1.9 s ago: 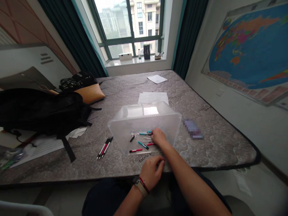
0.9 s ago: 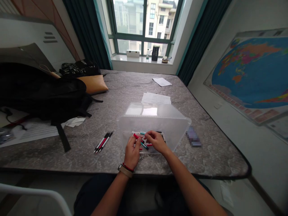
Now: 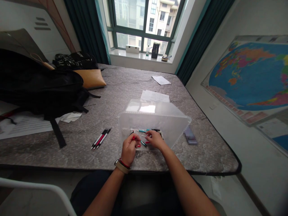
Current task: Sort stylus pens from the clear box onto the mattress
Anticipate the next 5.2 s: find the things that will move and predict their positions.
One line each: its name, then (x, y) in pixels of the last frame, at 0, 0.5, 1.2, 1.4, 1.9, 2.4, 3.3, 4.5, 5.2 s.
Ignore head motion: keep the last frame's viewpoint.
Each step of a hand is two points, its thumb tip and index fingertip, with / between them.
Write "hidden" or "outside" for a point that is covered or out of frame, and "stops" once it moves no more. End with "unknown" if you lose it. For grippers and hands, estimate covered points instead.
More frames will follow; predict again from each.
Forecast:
red stylus pen barrel: (134, 139) (133, 137) (131, 138) (130, 138) (129, 138) (127, 140) (124, 143) hidden (135, 144)
left hand: (137, 142)/(140, 140) (138, 135)/(137, 138) (136, 134)/(139, 138) (136, 135)/(138, 138) (134, 135)/(137, 138) (128, 135)/(136, 141) (119, 138)/(130, 145) unknown
right hand: (146, 138)/(145, 136) (149, 138)/(147, 137) (151, 132)/(148, 131) (151, 131)/(150, 128) (153, 126)/(152, 124) (154, 125)/(154, 121) (140, 128)/(139, 131) (144, 135)/(144, 133) (145, 132)/(142, 134)

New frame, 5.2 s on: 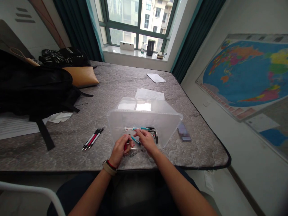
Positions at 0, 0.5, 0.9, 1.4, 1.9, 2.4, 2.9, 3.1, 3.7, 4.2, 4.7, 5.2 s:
red stylus pen barrel: (127, 143) (130, 141) (137, 157) (133, 149) (133, 149) (134, 152) (133, 151) (133, 150) (128, 145) (125, 145) (126, 143) (130, 146)
left hand: (129, 136)/(132, 140) (132, 144)/(135, 143) (140, 159)/(145, 154) (138, 152)/(141, 148) (139, 149)/(141, 145) (140, 152)/(141, 148) (139, 152)/(141, 149) (139, 151)/(141, 148) (135, 144)/(135, 143) (131, 141)/(132, 142) (132, 143)/(134, 139) (136, 146)/(137, 146)
right hand: (138, 131)/(135, 133) (146, 130)/(146, 131) (138, 133)/(137, 133) (131, 129)/(129, 129) (132, 129)/(131, 130) (134, 130)/(134, 129) (131, 130)/(131, 131) (132, 131)/(130, 130) (134, 127)/(135, 128) (126, 140)/(127, 140) (125, 143)/(124, 143) (130, 147)/(129, 147)

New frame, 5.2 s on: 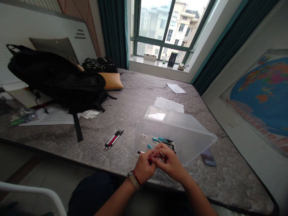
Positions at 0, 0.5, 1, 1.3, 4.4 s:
red stylus pen barrel: (152, 157) (155, 163) (157, 162) (160, 160) (148, 152)
left hand: (158, 158)/(159, 159) (162, 161)/(162, 165) (155, 155)/(165, 163) (157, 152)/(167, 159) (145, 142)/(154, 147)
right hand: (153, 158)/(153, 158) (154, 141)/(153, 141) (144, 138)/(144, 137) (145, 138)/(145, 138) (153, 142)/(149, 148)

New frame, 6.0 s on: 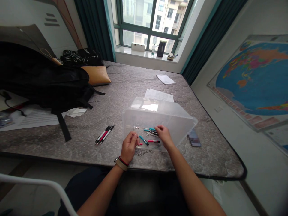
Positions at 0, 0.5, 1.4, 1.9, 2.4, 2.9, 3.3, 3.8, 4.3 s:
thin pen refill: hidden hidden hidden (147, 134) (147, 134) (147, 134) (146, 133) (144, 133) (138, 131)
left hand: (137, 135)/(138, 139) (139, 136)/(141, 140) (140, 137)/(142, 142) (142, 137)/(144, 142) (143, 138)/(145, 143) (144, 139)/(145, 142) (144, 138)/(145, 139) (144, 138)/(144, 137) (141, 136)/(141, 134)
right hand: (156, 128)/(155, 129) (153, 136)/(152, 136) (151, 137)/(151, 135) (150, 131)/(149, 129) (150, 130)/(150, 129) (150, 130)/(151, 129) (149, 130)/(150, 130) (146, 132)/(146, 131) (150, 129)/(151, 129)

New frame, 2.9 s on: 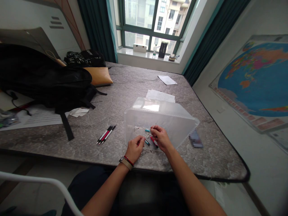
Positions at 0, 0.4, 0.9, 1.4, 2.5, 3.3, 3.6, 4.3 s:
black pen grip section: hidden hidden hidden hidden (154, 135) (144, 132) (152, 125) (143, 136)
thin pen refill: (148, 134) (148, 133) (146, 133) (140, 131) (140, 131) (138, 132) (146, 136) hidden
left hand: (145, 139)/(146, 142) (145, 139)/(146, 139) (145, 138)/(145, 137) (142, 136)/(142, 134) (146, 138)/(144, 137) (144, 136)/(143, 136) (146, 139)/(149, 141) (144, 139)/(144, 135)
right hand: (151, 130)/(152, 129) (150, 130)/(151, 130) (147, 132)/(148, 131) (151, 129)/(152, 129) (154, 133)/(155, 125) (148, 130)/(145, 128) (155, 126)/(152, 122) (144, 135)/(141, 134)

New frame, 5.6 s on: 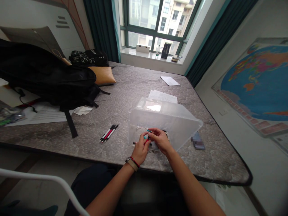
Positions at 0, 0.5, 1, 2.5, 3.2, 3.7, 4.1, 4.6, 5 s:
red stylus pen barrel: (146, 140) (146, 140) (146, 139) (155, 136) (157, 136) (149, 138) (163, 158) (161, 156) (155, 149)
black pen grip section: (149, 135) (148, 135) (148, 136) (158, 128) (158, 129) (149, 133) (167, 154) (166, 153) (157, 144)
left hand: (150, 140)/(149, 133) (150, 140)/(147, 129) (150, 139)/(145, 129) (158, 148)/(155, 133) (158, 149)/(162, 144) (152, 141)/(150, 137) (166, 162)/(168, 158) (163, 159)/(165, 156) (158, 151)/(159, 149)
right hand: (150, 134)/(149, 131) (150, 134)/(150, 132) (149, 134)/(147, 131) (159, 126)/(158, 125) (158, 127)/(158, 126) (151, 132)/(148, 131) (155, 130)/(154, 131) (153, 136)/(151, 135) (153, 136)/(152, 136)

